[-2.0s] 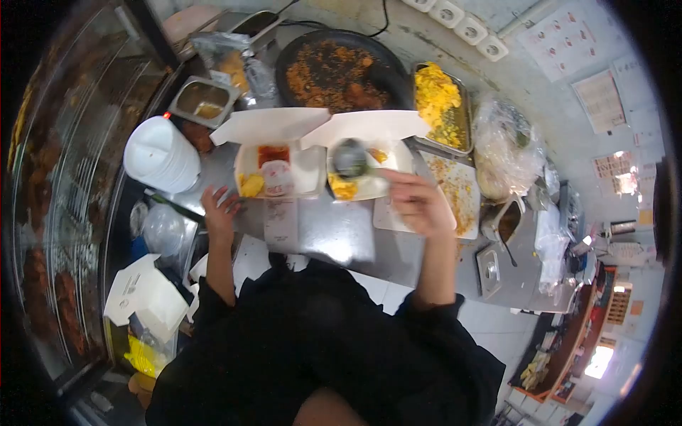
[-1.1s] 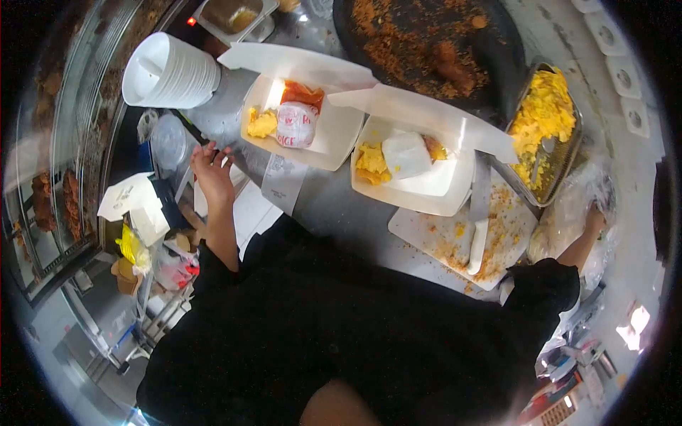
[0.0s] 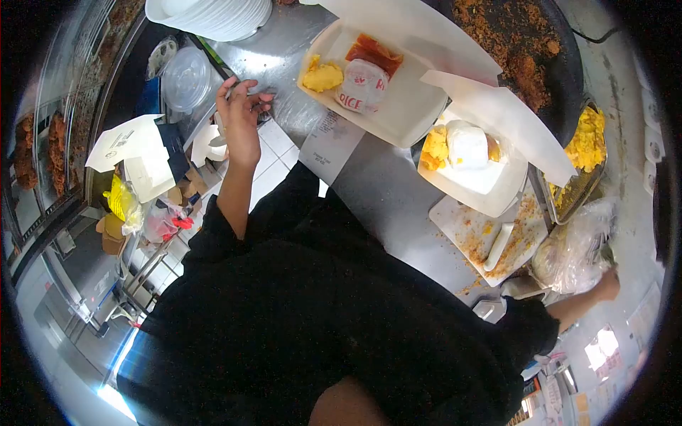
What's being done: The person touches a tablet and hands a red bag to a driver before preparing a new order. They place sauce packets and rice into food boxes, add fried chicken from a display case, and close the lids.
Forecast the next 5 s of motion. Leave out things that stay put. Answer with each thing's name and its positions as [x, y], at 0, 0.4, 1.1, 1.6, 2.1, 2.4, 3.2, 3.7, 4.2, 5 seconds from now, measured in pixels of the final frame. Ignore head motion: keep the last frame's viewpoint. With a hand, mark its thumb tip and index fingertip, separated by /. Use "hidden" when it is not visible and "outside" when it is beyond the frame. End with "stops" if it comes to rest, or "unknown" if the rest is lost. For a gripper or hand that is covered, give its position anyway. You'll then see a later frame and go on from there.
green sauce packet: [607, 256] [400, 164] [354, 54] stops
green sauce packet: [607, 256] [494, 134] [503, 194] [505, 153] stops
left hand: [239, 91]/[235, 79] [251, 78]/[251, 62] [234, 79]/[235, 65] [231, 55]/[234, 45] [276, 51]/[284, 42] [220, 64]/[219, 52] [258, 65]/[254, 49] [230, 97]/[214, 18] [234, 118]/[224, 107] [214, 93]/[253, 58]
right hand: [616, 262]/[612, 276] [464, 161]/[480, 151] [498, 197]/[508, 169] [396, 235]/[409, 204] [579, 125]/[588, 124] [557, 39]/[560, 45] outside [207, 157]/[211, 132] [308, 192]/[310, 176] [276, 243]/[271, 256]

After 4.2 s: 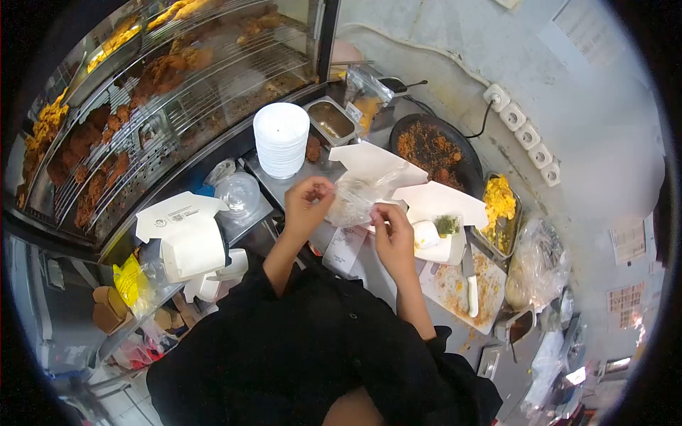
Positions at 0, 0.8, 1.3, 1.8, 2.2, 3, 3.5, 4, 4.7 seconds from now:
sliding glass door of the display case: [224, 75] [224, 75] [224, 75] [224, 75] [224, 75] [224, 75] [224, 75] [224, 75] [242, 32]
left hand: [331, 194]/[330, 187] [325, 180]/[341, 171] [324, 196]/[339, 190] [352, 212]/[347, 176] [345, 160]/[334, 134] [329, 133]/[392, 113] [377, 127]/[375, 106] [350, 34]/[413, 36] [320, 52]/[304, 38]
right hand: [374, 214]/[374, 209] [363, 237]/[370, 227] [330, 242]/[337, 232] [339, 244]/[347, 233] [336, 262]/[334, 253] [385, 200]/[396, 185] [381, 192]/[379, 183] [351, 201]/[345, 192] [401, 227]/[400, 221]

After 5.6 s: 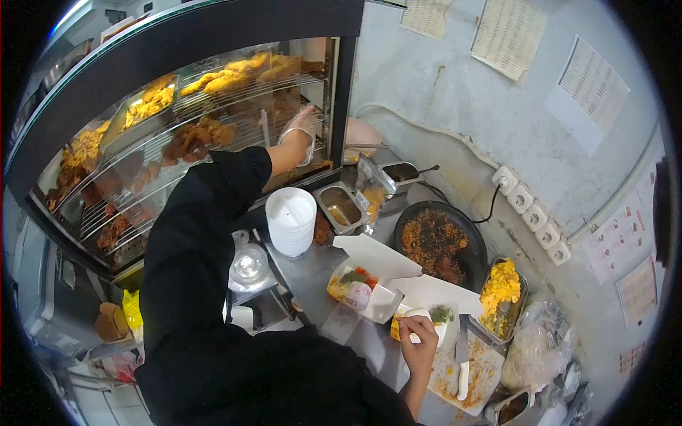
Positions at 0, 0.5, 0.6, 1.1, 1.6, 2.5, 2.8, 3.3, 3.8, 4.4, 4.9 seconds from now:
sliding glass door of the display case: [202, 144] [162, 155] [154, 161] [144, 165] stops
large fried chicken piece: hidden [278, 107] [278, 107] [278, 107] [278, 107] [278, 107] [277, 107] [275, 108] [292, 107] [368, 219] [381, 294]
left hand: [304, 153]/[304, 127] [264, 177]/[245, 148] [259, 179]/[238, 152] [247, 121]/[237, 123] [247, 116]/[249, 104] [245, 125]/[240, 123] [304, 110]/[289, 107] [298, 112]/[284, 96] [291, 112]/[302, 96] [364, 180]/[382, 203] [380, 301]/[369, 295]
right hand: [401, 324]/[402, 318] [382, 324]/[383, 319] [381, 325]/[382, 319] [406, 324]/[406, 320] [410, 323]/[410, 319] [420, 331]/[421, 327] [420, 328]/[420, 325] [424, 332]/[425, 328] [425, 331]/[425, 327] [433, 350]/[435, 346] [434, 359]/[436, 355]

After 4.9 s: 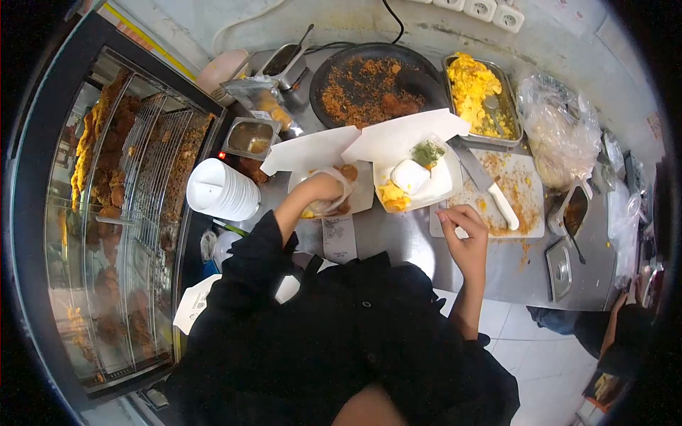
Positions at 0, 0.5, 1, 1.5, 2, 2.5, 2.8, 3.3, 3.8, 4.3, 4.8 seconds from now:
large fried chicken piece: [345, 181] [356, 186] [358, 187] [359, 188] [362, 171] [362, 171] [350, 192] [347, 196] [346, 185] stops
left hand: [349, 188]/[337, 190] [352, 187]/[339, 178] [353, 185]/[343, 177] [357, 187]/[347, 177] [374, 215]/[389, 210] [363, 211]/[377, 204] [333, 205]/[330, 204] [335, 208]/[332, 204] [343, 208]/[336, 208] [339, 206]/[336, 202] [346, 198]/[332, 185]
right hand: [442, 218]/[441, 211] [444, 219]/[444, 211] [440, 215]/[440, 206] [443, 210]/[443, 203] [454, 210]/[456, 204] [460, 204]/[460, 198] [459, 210]/[460, 203] [462, 212]/[463, 207] [460, 217]/[461, 212] [473, 269]/[476, 263] [469, 292]/[472, 286]

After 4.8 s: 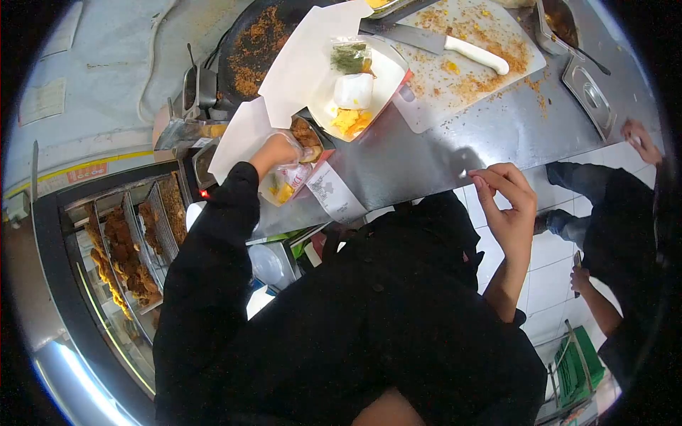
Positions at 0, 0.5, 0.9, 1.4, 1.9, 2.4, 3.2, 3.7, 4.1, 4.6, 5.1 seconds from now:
small fried chicken piece: hidden hidden hidden hidden hidden hidden hidden hidden [129, 218] [115, 207] [344, 114]
left hand: [311, 154]/[294, 151] [314, 150]/[298, 146] [308, 148]/[298, 147] [304, 144]/[301, 144] [307, 140]/[303, 141] [319, 145]/[312, 144] [118, 231]/[123, 233] [133, 216]/[131, 223] [120, 221]/[115, 219] [126, 209]/[117, 207] [353, 125]/[352, 102]
right hand: [478, 181]/[477, 171] [460, 162]/[457, 155] [453, 150]/[450, 140] [460, 169]/[457, 161] [446, 155]/[441, 145] [449, 167]/[444, 161] [394, 218]/[391, 207] [366, 228]/[364, 220] [369, 213]/[367, 205] [359, 193]/[356, 183] [432, 145]/[425, 135]

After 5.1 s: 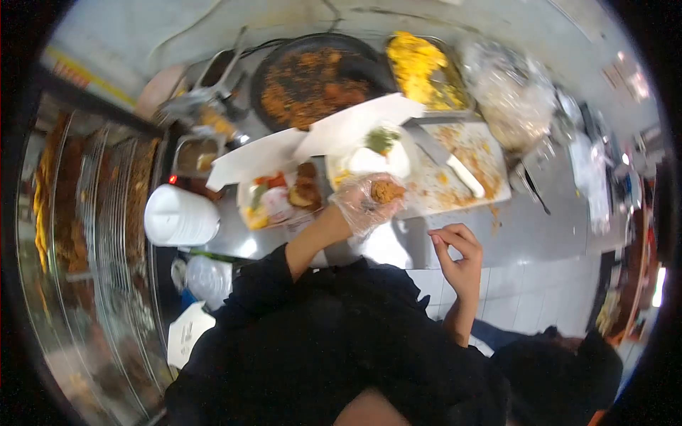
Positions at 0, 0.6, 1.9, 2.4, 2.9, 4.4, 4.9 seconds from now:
small fried chicken piece: [386, 193] [414, 165] [411, 161] [409, 168] [418, 171] [413, 169] [402, 169]
left hand: [391, 204]/[394, 186] [407, 162]/[411, 153] [399, 160]/[416, 147] [412, 159]/[421, 153] [438, 173]/[436, 146] [446, 140]/[439, 142] [409, 145]/[403, 154]
right hand: [436, 239]/[435, 231] [466, 209]/[465, 203] [433, 168]/[431, 162] [427, 171]/[424, 165] [429, 179]/[427, 165] [430, 166]/[427, 161] [427, 160]/[422, 157]

